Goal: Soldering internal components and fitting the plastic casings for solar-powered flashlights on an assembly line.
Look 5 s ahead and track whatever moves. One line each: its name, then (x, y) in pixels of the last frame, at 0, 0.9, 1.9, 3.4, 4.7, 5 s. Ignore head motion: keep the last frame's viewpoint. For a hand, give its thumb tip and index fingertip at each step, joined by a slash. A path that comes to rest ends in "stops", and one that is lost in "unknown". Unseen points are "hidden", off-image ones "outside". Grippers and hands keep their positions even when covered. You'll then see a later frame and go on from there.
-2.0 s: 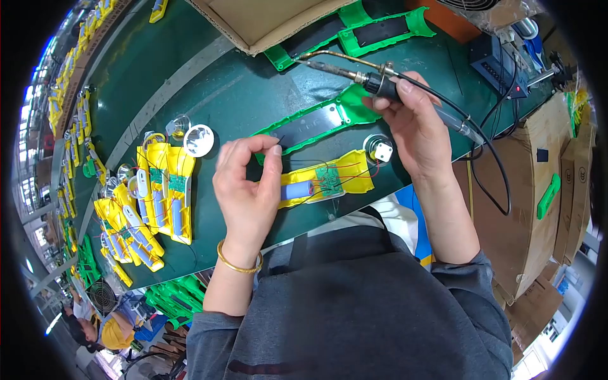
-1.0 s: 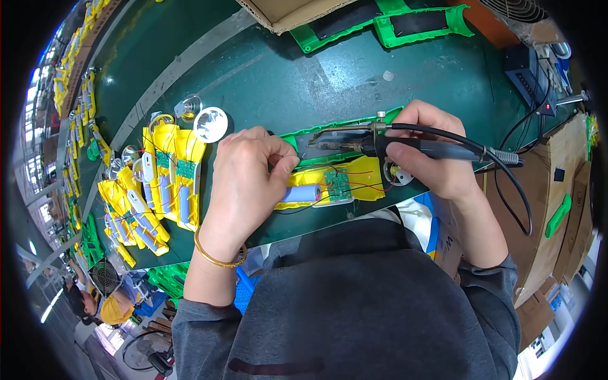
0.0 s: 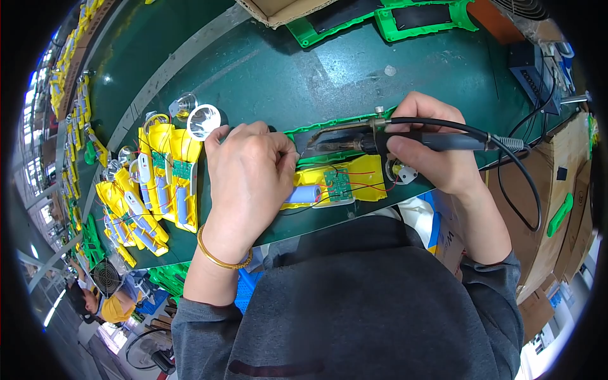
soldering iron with solder feed tube: (376, 141) (446, 120) (383, 144) (376, 141) (367, 151) (360, 152)
green flashlight casing with solar panel: (333, 142) (333, 142) (325, 141) (327, 139) (336, 127) (336, 127)
left hand: (284, 156)/(284, 158) (263, 155)/(265, 144) (280, 168)/(277, 157) (282, 162)/(284, 153) unknown
right hand: (389, 148)/(395, 137) (469, 127)/(456, 119) (394, 153)/(405, 141) (385, 146)/(396, 136) (380, 157)/(389, 144) (373, 156)/(381, 146)

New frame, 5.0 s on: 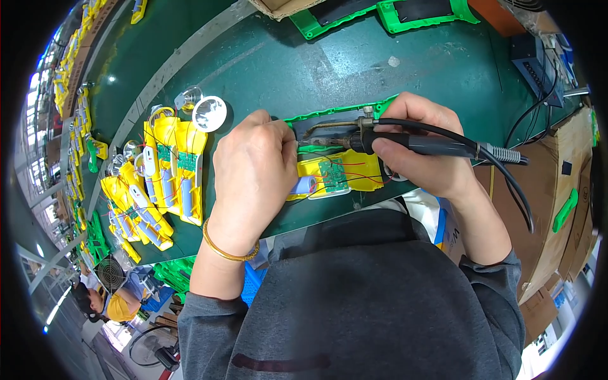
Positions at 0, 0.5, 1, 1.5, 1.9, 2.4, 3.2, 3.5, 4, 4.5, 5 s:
soldering iron with solder feed tube: (366, 141) (410, 111) (442, 118) (446, 111) (412, 106) (426, 90) (455, 116) (439, 106) (430, 104) (433, 102) (435, 106)
left hand: (288, 144)/(284, 146) (286, 142)/(283, 144) (284, 141)/(284, 141) (273, 150)/(268, 132) (350, 154)/(352, 145) (352, 136)/(353, 126) (349, 119)/(344, 123) (349, 115)/(340, 120) stops
right hand: (379, 145)/(386, 134) (423, 115)/(419, 111) (466, 123)/(451, 114) (466, 117)/(456, 109) (437, 111)/(425, 105) (452, 93)/(437, 92) (474, 117)/(469, 110) (451, 112)/(455, 102) (443, 111)/(448, 99) (445, 111)/(450, 99) (451, 118)/(456, 105)

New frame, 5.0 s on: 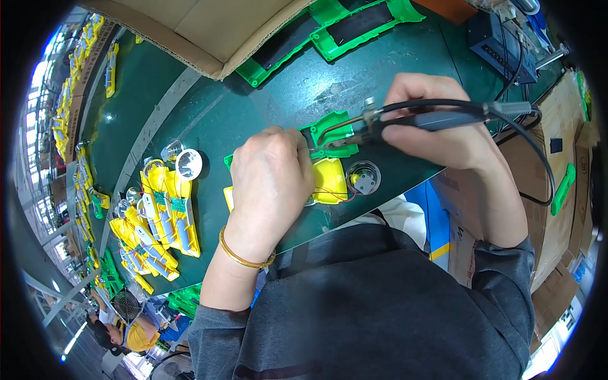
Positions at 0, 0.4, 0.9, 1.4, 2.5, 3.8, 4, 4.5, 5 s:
soldering iron with solder feed tube: (374, 127) (404, 118) (387, 96) (412, 113) (429, 118) (309, 169) (312, 172) (301, 175) (334, 187)
green flashlight casing with solar panel: (304, 139) (304, 139) (309, 140) (293, 152) (89, 125) (97, 155) stops
yellow flashlight body with battery, board and reflector: (317, 184) (317, 184) (317, 184) (317, 184) (102, 125) (105, 161) stops
yellow flashlight body with battery, board and reflector: (181, 213) (181, 213) (181, 213) (181, 213) (181, 213) (181, 213) (181, 213) (294, 197) (293, 197)
left hand: (298, 149)/(295, 154) (298, 150)/(294, 155) (297, 150)/(293, 152) (264, 156)/(260, 138) (119, 132)/(96, 122) (270, 246)/(248, 234) (264, 243)/(239, 227) (275, 208)/(263, 200) (294, 209)/(290, 208)
right hand: (392, 135)/(398, 119) (422, 117)/(422, 114) (414, 105)/(400, 101) (435, 116)/(423, 113) (445, 126)/(435, 116) (334, 172)/(324, 164) (334, 177)/(325, 169) (324, 179)/(316, 168) (362, 191)/(349, 175)

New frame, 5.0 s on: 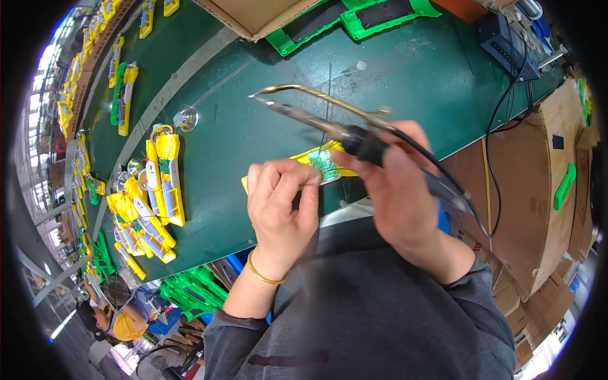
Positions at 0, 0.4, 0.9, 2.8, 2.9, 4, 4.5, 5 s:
soldering iron with solder feed tube: (364, 144) (391, 194) (386, 203) (358, 116) (367, 116) (387, 179) (419, 160) (504, 134)
left hand: (311, 179)/(309, 175) (306, 179)/(303, 176) (306, 180)/(303, 178) (301, 191)/(301, 185) (303, 190)/(303, 184) (305, 185)/(303, 184) (303, 182)/(301, 183) (337, 158)/(335, 142)
right hand: (392, 147)/(378, 134) (406, 208)/(415, 188) (391, 216)/(405, 199) (385, 118)/(373, 111) (394, 118)/(382, 110) (402, 189)/(408, 172) (433, 165)/(432, 151) (517, 143)/(508, 134)

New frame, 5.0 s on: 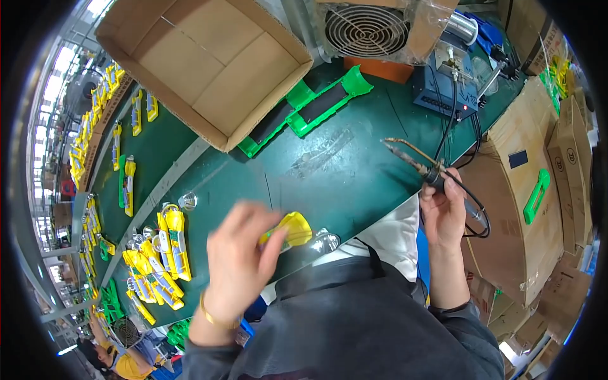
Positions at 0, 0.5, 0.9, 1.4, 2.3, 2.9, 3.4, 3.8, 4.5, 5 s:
soldering iron with solder feed tube: (436, 178) (442, 176) (381, 169) (316, 151) (304, 199) (296, 210) (296, 209) (296, 209) (321, 187) (321, 185)
green flashlight casing with solar panel: (327, 103) (254, 156) (264, 210) (267, 202) (276, 216) (283, 208) stops
left hand: (283, 231)/(279, 220) (237, 193)/(234, 193) (242, 234)/(240, 220) (253, 212)/(260, 201) (252, 234)/(251, 233) (256, 231)/(256, 233) (254, 230)/(254, 233) (254, 229)/(253, 233) (249, 231)/(248, 233) (286, 233)/(283, 227)
right hand: (449, 181)/(441, 176) (458, 178)/(445, 168) (399, 168)/(384, 161) (331, 145)/(323, 149) (313, 200)/(315, 191) (306, 212)/(309, 201) (306, 209)/(310, 200) (305, 211)/(311, 202) (335, 183)/(331, 180) (337, 181)/(330, 179)

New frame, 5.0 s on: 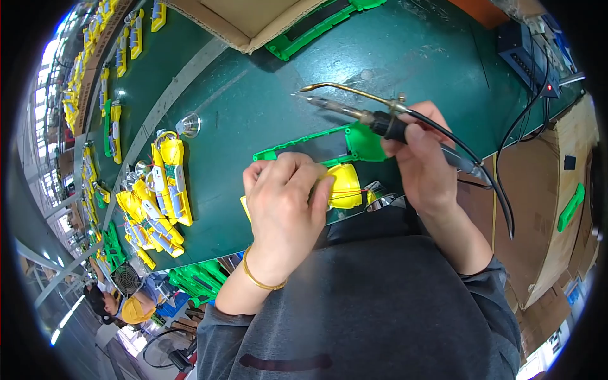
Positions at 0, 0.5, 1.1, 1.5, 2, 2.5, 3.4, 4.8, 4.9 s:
soldering iron with solder feed tube: (389, 125) (406, 129) (410, 135) (400, 131) (400, 121) (389, 123) (412, 122) (448, 98) (449, 101)
green flashlight casing with solar panel: (318, 147) (318, 147) (318, 147) (318, 147) (318, 147) (318, 147) (318, 147) (321, 166) (320, 175)
left hand: (323, 181)/(321, 173) (326, 164)/(324, 161) (319, 148)/(318, 150) (315, 146)/(312, 144) (318, 146)/(315, 151) (315, 149)/(315, 146) (316, 147)/(314, 145) (301, 212)/(302, 173) (283, 209)/(288, 171)
right hand: (415, 127)/(401, 119) (430, 129)/(417, 122) (428, 147)/(434, 129) (418, 141)/(424, 125) (415, 127)/(421, 112) (407, 131)/(413, 115) (428, 127)/(432, 114) (470, 108)/(456, 94) (470, 108)/(456, 95)

